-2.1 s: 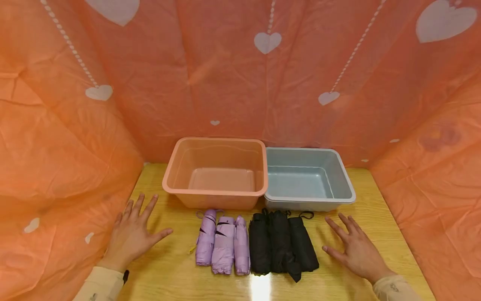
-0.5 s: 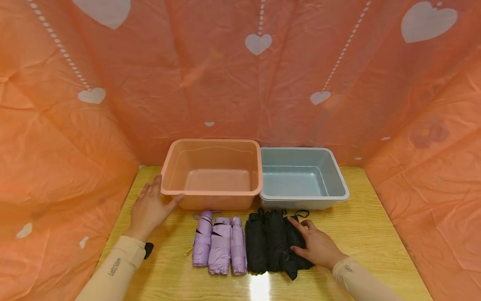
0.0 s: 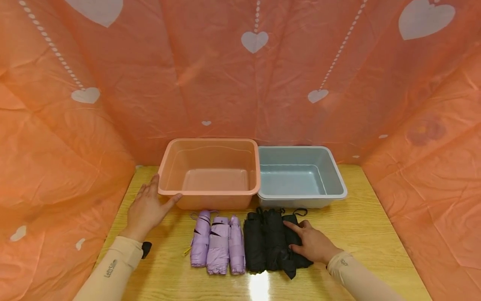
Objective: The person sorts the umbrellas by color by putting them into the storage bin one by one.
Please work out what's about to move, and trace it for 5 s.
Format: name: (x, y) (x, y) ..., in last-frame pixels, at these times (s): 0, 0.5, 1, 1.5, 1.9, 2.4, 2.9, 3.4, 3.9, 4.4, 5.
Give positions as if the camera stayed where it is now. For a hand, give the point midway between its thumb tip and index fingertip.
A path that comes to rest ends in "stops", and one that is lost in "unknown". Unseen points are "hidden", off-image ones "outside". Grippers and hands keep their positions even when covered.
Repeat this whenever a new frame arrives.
small black folded umbrella: (296, 242) (296, 242) (300, 242) (302, 243) (306, 245) (307, 243) (300, 192) (287, 172) (284, 174) (277, 179) (273, 183)
right hand: (284, 234) (286, 239) (290, 237) (293, 237) (296, 240) (297, 238) (291, 190) (278, 167) (273, 170) (267, 177) (262, 179)

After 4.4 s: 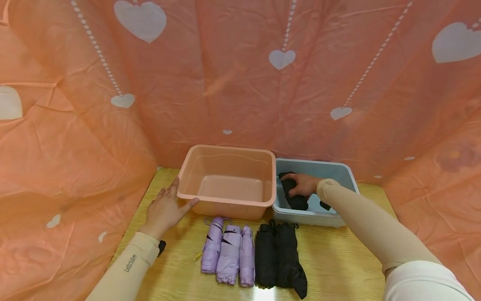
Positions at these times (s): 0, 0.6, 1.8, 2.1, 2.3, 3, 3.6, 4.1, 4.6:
right hand: (282, 188) (277, 190) (284, 192) (283, 191) (283, 187) (303, 203) (287, 243) (278, 244) (276, 244)

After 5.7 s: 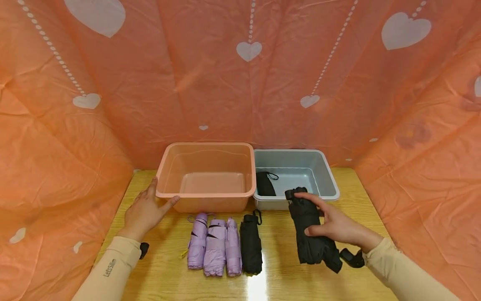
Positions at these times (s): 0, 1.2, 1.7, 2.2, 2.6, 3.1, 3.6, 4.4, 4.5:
black folded umbrella with loose fabric: (309, 228) (294, 174) (291, 175) (286, 179) (286, 182) (283, 183) stops
right hand: (297, 212) (282, 161) (280, 165) (275, 172) (275, 176) (273, 177) stops

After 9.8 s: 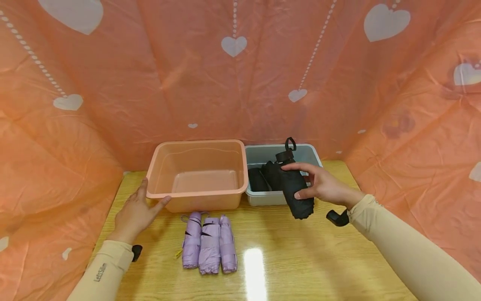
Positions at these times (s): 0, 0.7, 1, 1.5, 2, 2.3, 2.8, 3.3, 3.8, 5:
black folded umbrella with wrist loop: (295, 186) (294, 163) (293, 166) (291, 171) (289, 173) (289, 174) (291, 175) (292, 175) (290, 178) (290, 178)
right hand: (286, 183) (286, 161) (284, 164) (282, 169) (281, 174) (282, 174) (286, 175) (284, 174) (283, 169) (273, 201)

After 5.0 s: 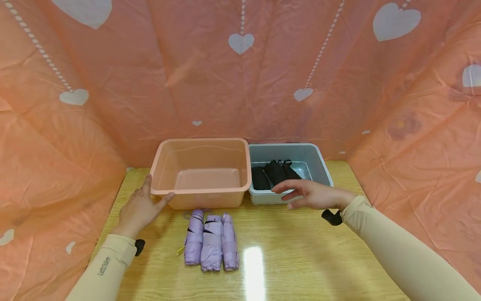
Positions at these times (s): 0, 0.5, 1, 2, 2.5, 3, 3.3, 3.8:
lilac folded umbrella: (230, 242) (230, 242) (230, 242) (233, 240) (236, 240) (240, 240) (244, 239) (238, 201)
right hand: (277, 200) (262, 221) (233, 232) (223, 239) (226, 239) (232, 238) (234, 235) (229, 198)

